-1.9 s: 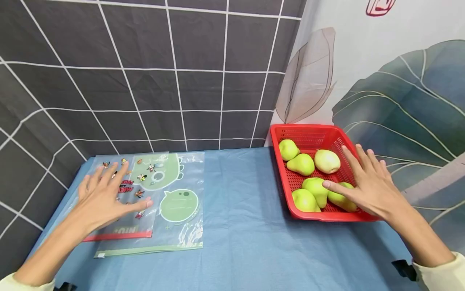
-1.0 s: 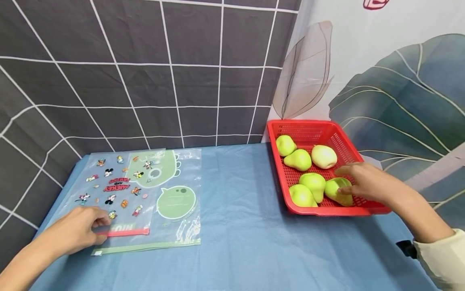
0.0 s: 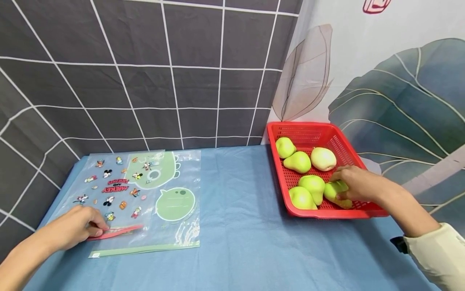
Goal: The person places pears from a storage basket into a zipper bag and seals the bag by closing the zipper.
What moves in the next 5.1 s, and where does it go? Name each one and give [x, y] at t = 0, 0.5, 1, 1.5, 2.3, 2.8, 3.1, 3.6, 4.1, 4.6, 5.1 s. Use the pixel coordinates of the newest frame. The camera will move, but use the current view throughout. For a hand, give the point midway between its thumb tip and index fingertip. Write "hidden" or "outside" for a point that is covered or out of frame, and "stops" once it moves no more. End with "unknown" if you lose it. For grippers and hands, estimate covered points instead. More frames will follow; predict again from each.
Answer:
clear Mickey zipper bag with red zip: [113, 192] [113, 192] [120, 187] [130, 197] [170, 207] [202, 196] [220, 186] [229, 185] [230, 180] [229, 177] [237, 168]
green pear: [337, 193] [338, 193] [343, 185] [343, 171] [320, 141] [302, 123] [291, 108] [263, 114] [254, 128] [253, 136] [231, 173]
left hand: [104, 233] [101, 233] [119, 224] [147, 213] [198, 184] [230, 161] [242, 149] [246, 141] [243, 135] [242, 129] [240, 126]
right hand: [337, 193] [340, 193] [350, 186] [350, 174] [329, 145] [312, 127] [300, 113] [274, 119] [266, 129] [263, 136] [267, 131]

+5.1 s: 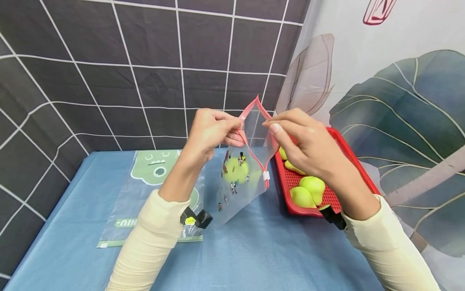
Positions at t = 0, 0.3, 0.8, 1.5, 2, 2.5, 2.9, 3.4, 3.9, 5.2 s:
green pear: [237, 170] [238, 184] [236, 189] stops
green pear: [313, 188] [313, 188] [313, 188] [313, 188] [313, 188] [313, 189] [314, 187] [320, 179] [315, 164] [283, 103]
left hand: [246, 125] [241, 125] [231, 130] [230, 130] [230, 130] [231, 131] [231, 131] [233, 131] stops
right hand: [271, 131] [289, 117] [296, 136] [315, 164] [320, 181] [315, 188] [317, 187] [323, 178] [319, 164] [288, 105]

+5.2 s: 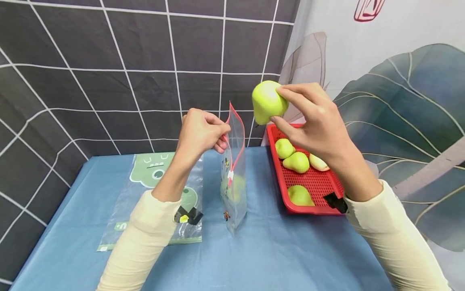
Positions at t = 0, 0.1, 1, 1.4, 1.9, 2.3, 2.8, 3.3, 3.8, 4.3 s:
green pear: [233, 188] [233, 189] [233, 188] [234, 189] [232, 190] [233, 202] stops
green pear: [270, 101] [266, 98] [247, 124] [248, 131] [242, 153] [234, 183] stops
right hand: [280, 103] [277, 101] [256, 125] [255, 128] [252, 122] [256, 121] [262, 122] [272, 128] [288, 148] [296, 176]

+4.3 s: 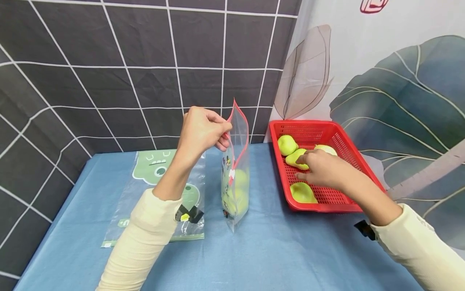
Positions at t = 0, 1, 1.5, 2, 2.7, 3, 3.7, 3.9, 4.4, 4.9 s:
green pear: [303, 193] [301, 192] [303, 189] [305, 179] [298, 153] [289, 142] [274, 110] [268, 104] [253, 94] [244, 110]
right hand: [299, 173] [304, 195] [306, 193] [307, 179] [303, 152] [296, 139] [282, 111] [278, 105] [262, 97] [253, 110]

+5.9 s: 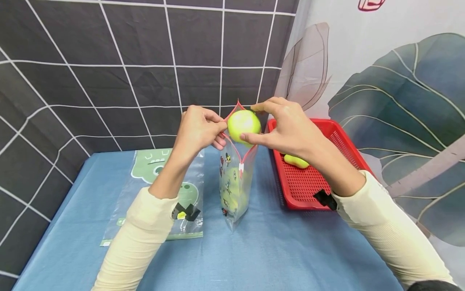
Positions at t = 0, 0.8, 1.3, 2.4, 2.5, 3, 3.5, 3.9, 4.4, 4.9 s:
clear Mickey zipper bag with red zip: [237, 167] [237, 166] [236, 166] [238, 167] [238, 166] [235, 160] [229, 159] stops
green pear: [234, 199] [233, 199] [233, 198] [234, 197] [235, 198] [240, 192] [241, 189] [236, 187] stops
green pear: [235, 179] hidden hidden hidden hidden [221, 172] [210, 183] stops
green pear: [244, 127] [241, 173] [241, 174] [237, 172] [237, 172] [236, 166] [227, 169] stops
left hand: [228, 126] [228, 126] [232, 126] [228, 123] [226, 122] [217, 116] [206, 128] [205, 136] [206, 139] [203, 144]
right hand: [250, 123] [256, 122] [253, 157] [252, 175] [255, 174] [271, 152] [275, 126] [273, 127] [272, 129] [270, 129]

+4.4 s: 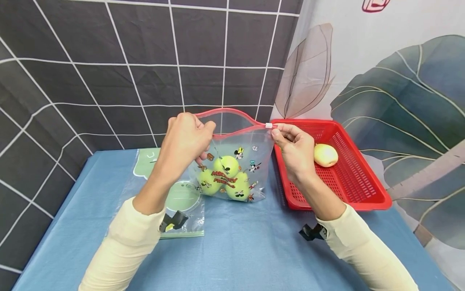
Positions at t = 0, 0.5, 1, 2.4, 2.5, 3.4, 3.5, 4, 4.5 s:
left hand: [208, 138] [205, 143] [202, 137] [264, 128] [264, 128] [261, 130] [260, 129] [244, 130] [225, 127]

